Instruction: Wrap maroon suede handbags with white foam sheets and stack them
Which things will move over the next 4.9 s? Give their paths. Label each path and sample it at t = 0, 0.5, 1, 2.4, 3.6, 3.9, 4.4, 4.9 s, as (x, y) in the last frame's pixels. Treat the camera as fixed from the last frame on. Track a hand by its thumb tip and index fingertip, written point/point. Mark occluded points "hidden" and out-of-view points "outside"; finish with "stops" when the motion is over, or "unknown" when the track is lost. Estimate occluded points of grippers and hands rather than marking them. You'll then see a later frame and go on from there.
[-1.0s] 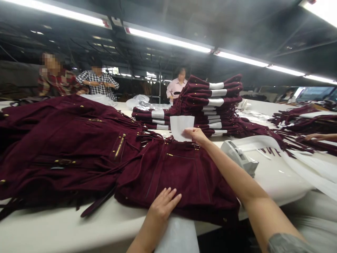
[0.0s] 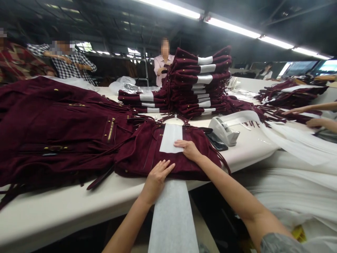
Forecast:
white foam strip: (172, 139) (174, 141) (174, 142) (173, 154) stops
left hand: (158, 175)/(174, 165) (159, 181)/(175, 165) (175, 164)/(174, 166) (171, 156)/(174, 154) (170, 150)/(166, 145) (172, 144)/(167, 144) (170, 141)/(169, 142) (171, 139)/(169, 141)
right hand: (182, 148)/(173, 146) (183, 154)/(174, 151) (182, 158)/(173, 157) (175, 143)/(179, 149) (174, 141)/(177, 142) (174, 141)/(178, 143) (186, 142)/(179, 140) (178, 133)/(176, 136)

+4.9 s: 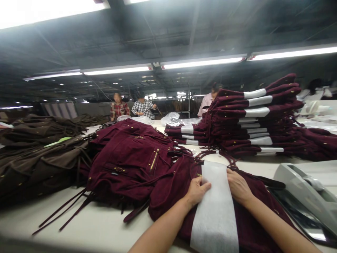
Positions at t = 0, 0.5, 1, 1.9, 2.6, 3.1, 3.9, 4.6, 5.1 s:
maroon suede handbag: (215, 205) (211, 211) (212, 210) (211, 206) (213, 206) (215, 208) (213, 201) stops
left hand: (212, 184)/(210, 186) (212, 184)/(208, 186) (213, 179)/(210, 180) (211, 176)/(210, 180) (208, 177)/(208, 175) (218, 215)/(222, 202) stops
right hand: (222, 178)/(220, 181) (232, 152)/(228, 154) (219, 180)/(222, 190) (222, 209)/(212, 201) (224, 220)/(212, 210) outside/(238, 239) (331, 187)/(336, 193) outside outside

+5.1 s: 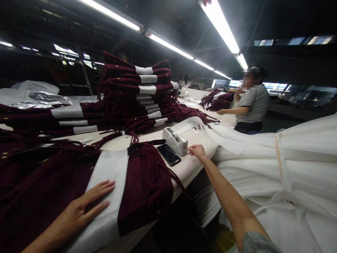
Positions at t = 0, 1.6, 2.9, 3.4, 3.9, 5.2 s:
maroon suede handbag: (104, 195) (98, 201) (93, 205) (100, 202) (102, 200) (100, 201)
white foam strip: (105, 193) (99, 199) (102, 201) stops
piece of clear tape: (187, 149) hidden (107, 224) stops

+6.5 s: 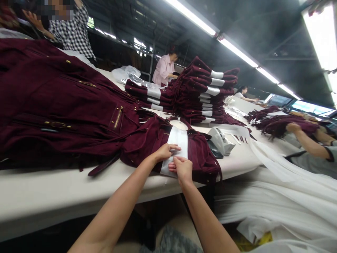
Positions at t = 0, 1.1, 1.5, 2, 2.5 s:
piece of clear tape: (173, 159) (174, 166) (174, 162) (174, 165) (180, 166)
right hand: (174, 157)/(173, 157) (172, 181)/(175, 165) (170, 168)/(169, 158) (170, 177)/(168, 171) unknown

